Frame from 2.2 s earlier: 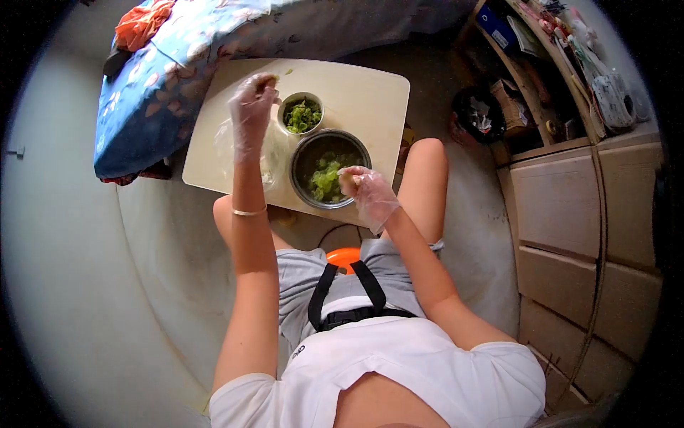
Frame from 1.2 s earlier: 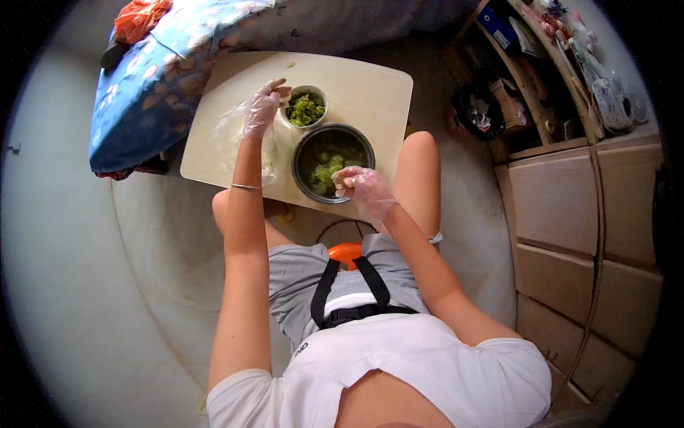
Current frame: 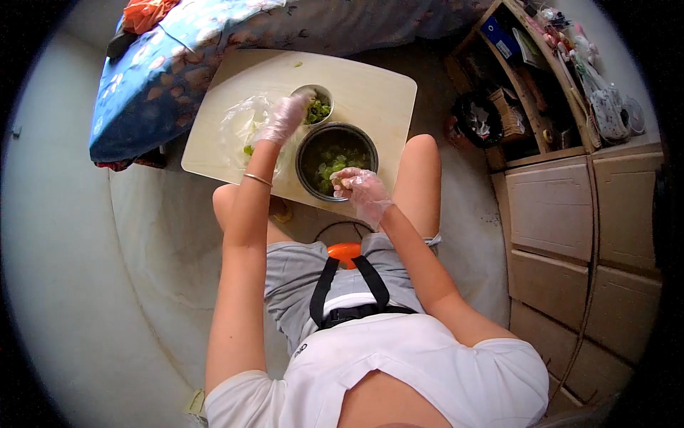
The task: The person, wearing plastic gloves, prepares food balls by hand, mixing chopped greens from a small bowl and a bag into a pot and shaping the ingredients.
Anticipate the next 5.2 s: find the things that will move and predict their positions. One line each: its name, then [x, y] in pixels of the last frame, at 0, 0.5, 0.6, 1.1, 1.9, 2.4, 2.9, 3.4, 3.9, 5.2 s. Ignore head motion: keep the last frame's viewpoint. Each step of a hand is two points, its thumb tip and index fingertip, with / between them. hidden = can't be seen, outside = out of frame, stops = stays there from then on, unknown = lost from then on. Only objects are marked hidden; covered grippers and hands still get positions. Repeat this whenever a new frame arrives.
small green food piece: [342, 183] [343, 177] [343, 174] [337, 178] [337, 178] [334, 178] [325, 170] [328, 168] [323, 174] [325, 180]
left hand: [301, 102]/[305, 94] [313, 122]/[313, 120] [323, 149]/[322, 144] [337, 183]/[332, 175] [340, 188]/[333, 178] [334, 183]/[332, 177] [317, 172]/[324, 168] [323, 172]/[327, 166] [321, 176]/[325, 175] [316, 181]/[323, 182]
right hand: [345, 180]/[340, 176] [345, 175]/[341, 169] [345, 173]/[341, 166] [341, 176]/[340, 170] [341, 182]/[339, 178] [341, 181]/[337, 176] [334, 173]/[329, 166] [337, 171]/[331, 165] [334, 175]/[329, 172] [339, 182]/[326, 176]

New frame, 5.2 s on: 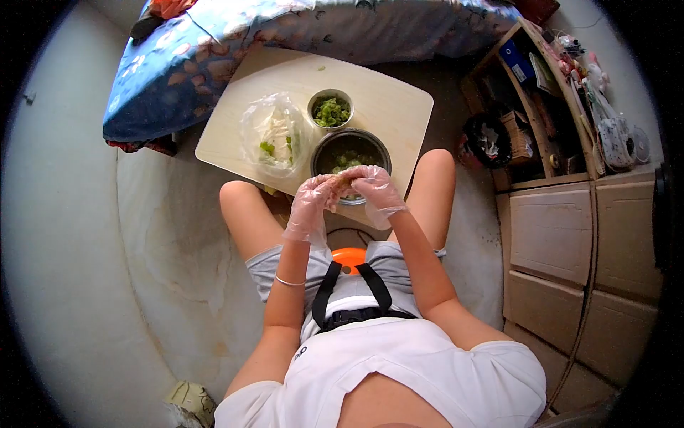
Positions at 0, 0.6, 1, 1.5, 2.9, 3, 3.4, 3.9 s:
small green food piece: hidden hidden hidden [336, 100] [349, 168] stops
left hand: [332, 180]/[338, 182] [342, 180]/[344, 167] [318, 178]/[319, 175] [300, 179]/[303, 177] [349, 175]/[352, 165] [349, 175]/[354, 167] [353, 186]/[354, 167] [351, 181]/[351, 164]
right hand: [354, 184]/[342, 177] [383, 167]/[377, 155] [372, 125]/[364, 116] [342, 101]/[336, 96] [356, 175]/[352, 161] [359, 176]/[356, 162] [360, 177]/[360, 166] [361, 172]/[359, 165]

